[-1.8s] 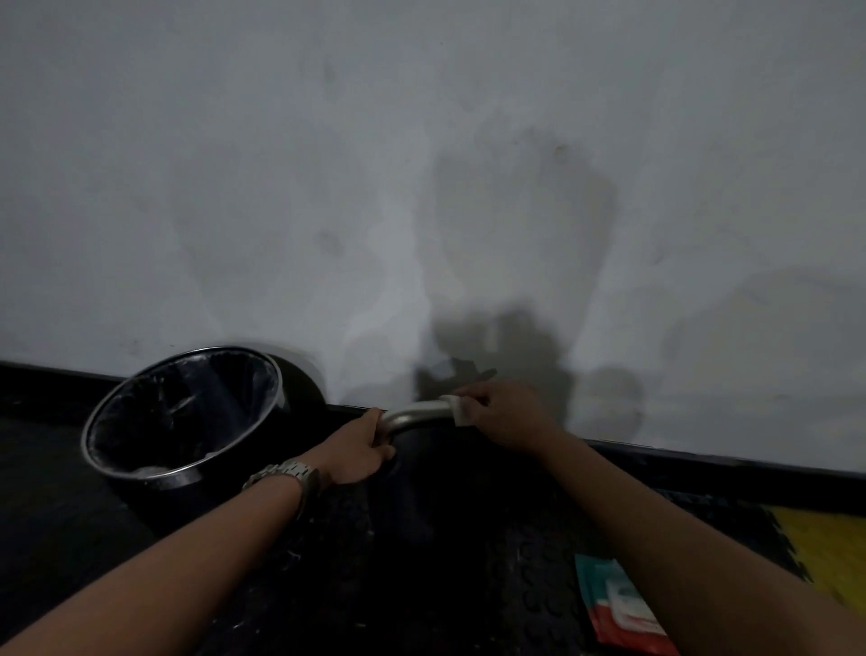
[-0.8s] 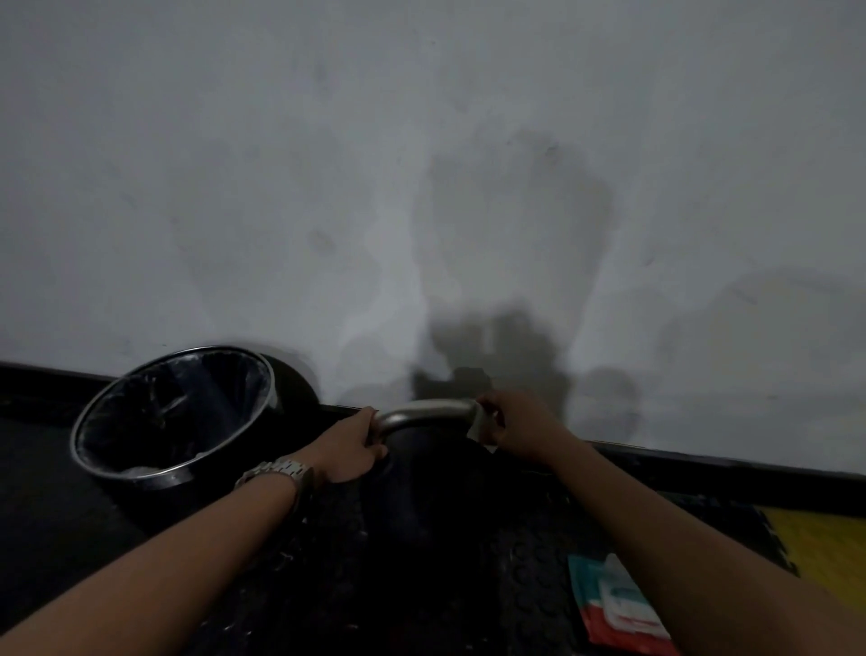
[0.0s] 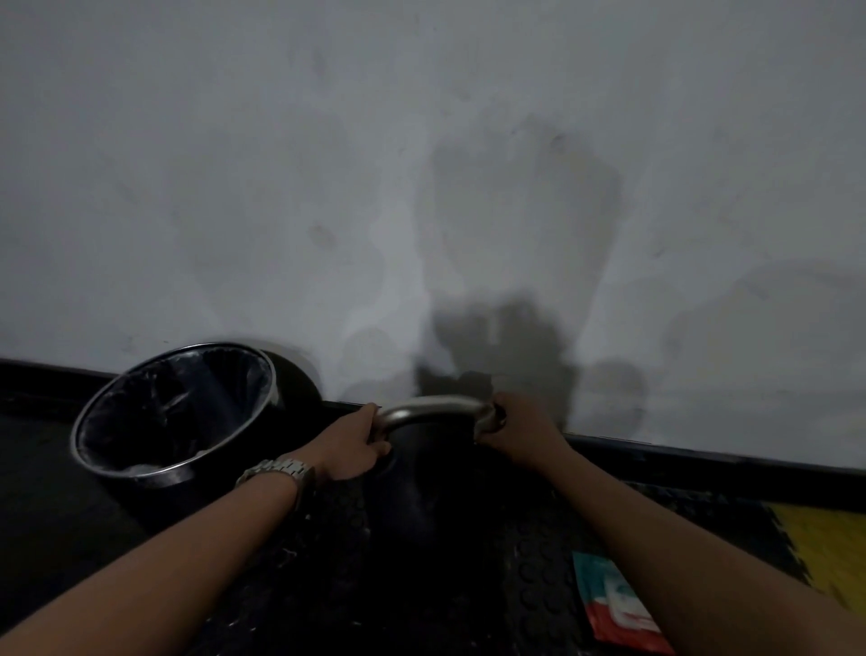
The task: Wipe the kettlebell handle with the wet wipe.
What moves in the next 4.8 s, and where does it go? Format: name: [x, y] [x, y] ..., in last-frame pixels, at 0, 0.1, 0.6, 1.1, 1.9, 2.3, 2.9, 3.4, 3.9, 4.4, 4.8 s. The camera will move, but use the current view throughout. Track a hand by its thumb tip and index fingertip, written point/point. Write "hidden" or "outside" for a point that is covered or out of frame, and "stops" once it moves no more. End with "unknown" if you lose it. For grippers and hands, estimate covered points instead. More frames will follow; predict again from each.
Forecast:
right hand: [479, 437]/[488, 430] [481, 439]/[486, 436] [474, 445]/[479, 428] [496, 440]/[491, 407] [480, 444]/[486, 427] [482, 446]/[489, 446] [482, 455]/[484, 436] [485, 457]/[483, 433] [483, 450]/[483, 427] [488, 452]/[481, 433] [494, 459]/[478, 441]

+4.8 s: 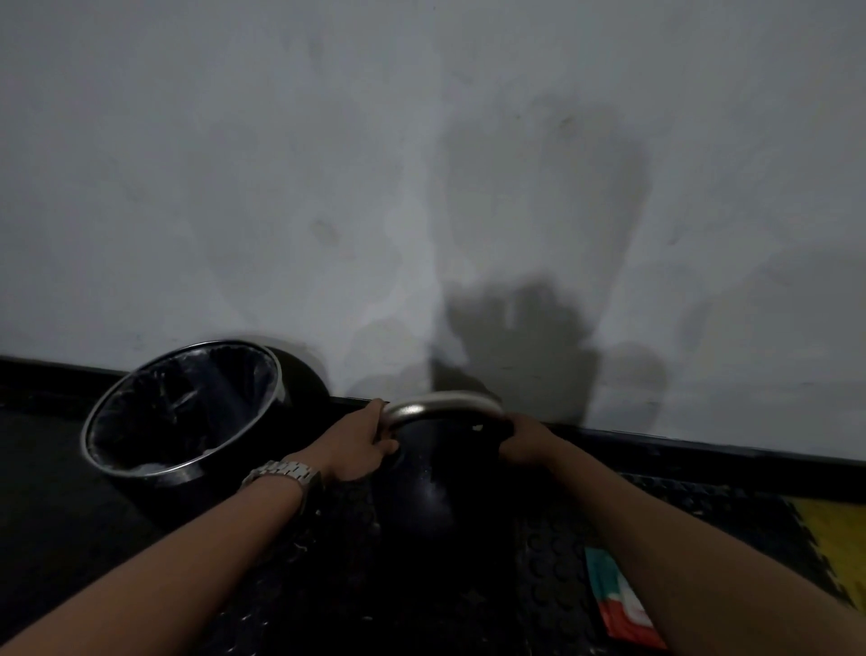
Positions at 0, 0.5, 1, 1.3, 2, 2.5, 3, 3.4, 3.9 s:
white wet wipe: [479, 427] [478, 425] [501, 410] [477, 427] [475, 426] [477, 426] [475, 429] [472, 427] [463, 425]
right hand: [503, 454]/[486, 436] [503, 440]/[488, 429] [507, 423]/[489, 413] [506, 442]/[485, 427] [494, 440]/[475, 414] [480, 441]/[473, 414] [482, 364]/[469, 395] [473, 356]/[462, 400] [452, 350]/[443, 390]

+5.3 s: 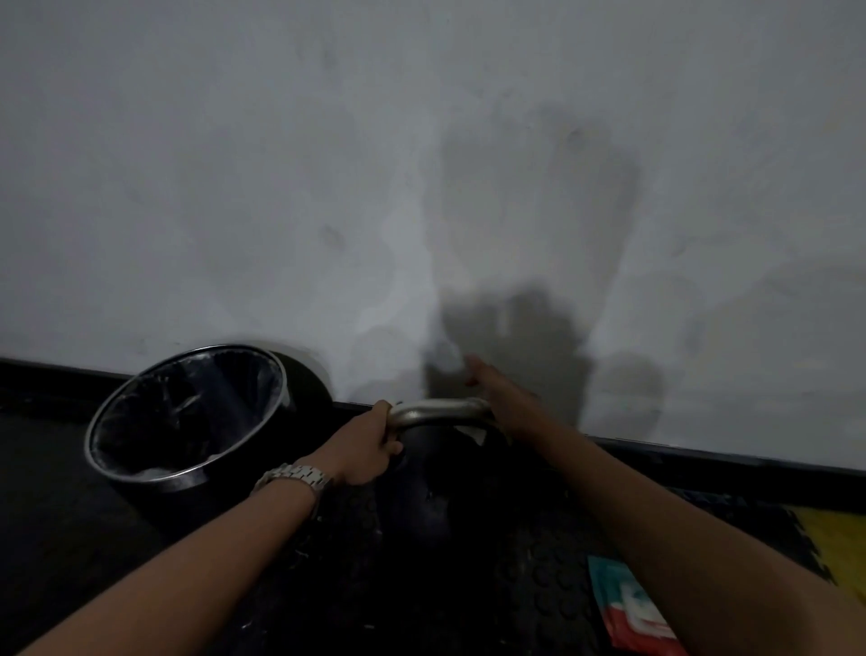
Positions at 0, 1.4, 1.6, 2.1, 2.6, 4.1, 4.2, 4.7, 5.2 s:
white wet wipe: [474, 433] [468, 434] [470, 435] [466, 432] [475, 432] [469, 415] [489, 424] [493, 420] [505, 427]
right hand: [461, 366]/[463, 370] [456, 404]/[449, 367] [459, 382]/[453, 389] [453, 372]/[449, 378] [463, 379]/[444, 386] [482, 422]/[472, 404] [499, 426]/[489, 415] [496, 439]/[488, 416] [495, 450]/[497, 431]

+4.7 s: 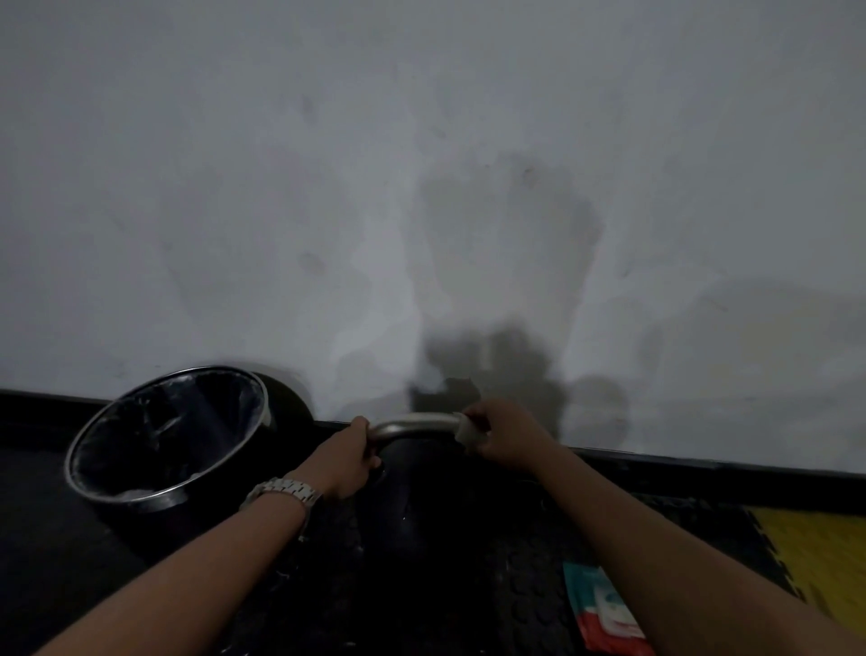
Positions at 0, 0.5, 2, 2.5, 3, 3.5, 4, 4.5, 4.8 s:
white wet wipe: [467, 431] [478, 439] [476, 437] [474, 444] [478, 453] [473, 450] [475, 437] [477, 446] [475, 450]
right hand: [470, 450]/[462, 428] [470, 460]/[471, 443] [462, 455]/[469, 446] [461, 470]/[470, 455] [470, 472]/[478, 465] [458, 466]/[469, 456] [456, 451]/[478, 440] [456, 456]/[473, 451] [454, 460]/[466, 458]

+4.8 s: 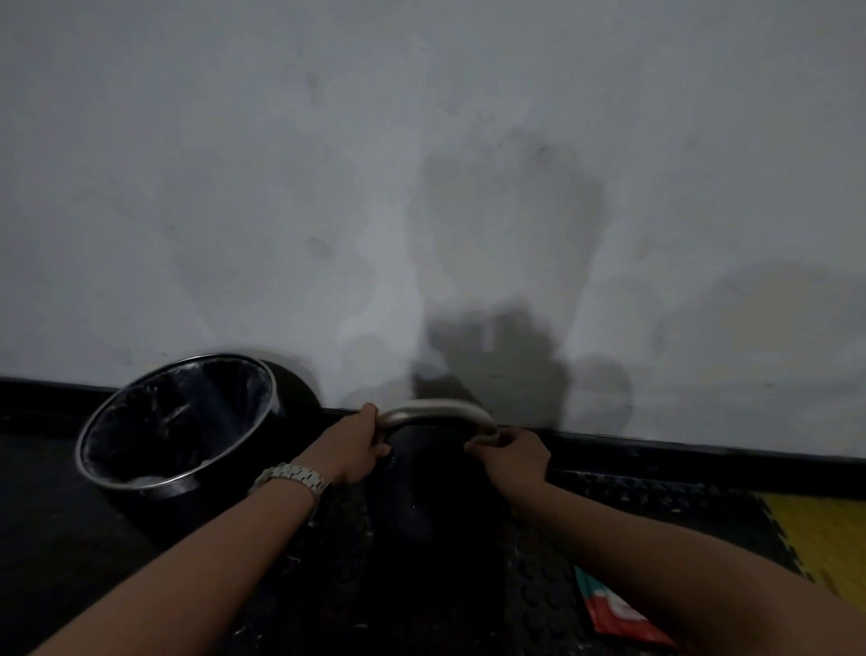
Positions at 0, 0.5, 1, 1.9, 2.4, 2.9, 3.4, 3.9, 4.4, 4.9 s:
white wet wipe: [484, 437] [485, 422] [483, 419] [462, 402] [449, 400] [467, 402] [458, 401] [467, 404] [476, 407] hidden
right hand: [464, 446]/[476, 444] [468, 437]/[482, 422] [469, 433]/[485, 425] [457, 450]/[457, 402] [438, 455]/[443, 395] [454, 464]/[460, 385] [455, 469]/[457, 379] [418, 470]/[414, 373] [456, 465]/[476, 385] [433, 471]/[422, 381]

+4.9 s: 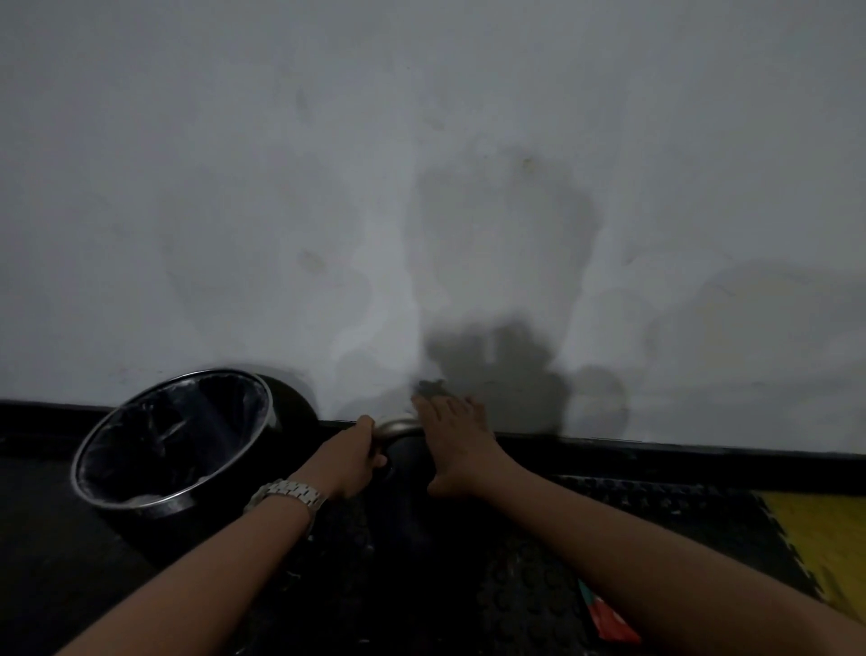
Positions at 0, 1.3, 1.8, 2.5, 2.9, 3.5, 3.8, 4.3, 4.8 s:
white wet wipe: hidden hidden [431, 412] [472, 412] [464, 421] [476, 415] [449, 413] [402, 412] [371, 423]
left hand: [384, 455]/[373, 437] [385, 453]/[375, 433] [386, 452]/[375, 434] [385, 452]/[374, 435] [375, 463]/[374, 442] [356, 480]/[359, 470] [319, 495]/[330, 491] [322, 503]/[327, 503] [322, 505]/[332, 477]
right hand: [431, 480]/[418, 390] [467, 490]/[481, 416] [423, 466]/[431, 403] [456, 467]/[472, 399] [454, 471]/[461, 399] [458, 462]/[471, 409] [459, 478]/[470, 447] [400, 464]/[413, 410] [386, 469]/[380, 413]

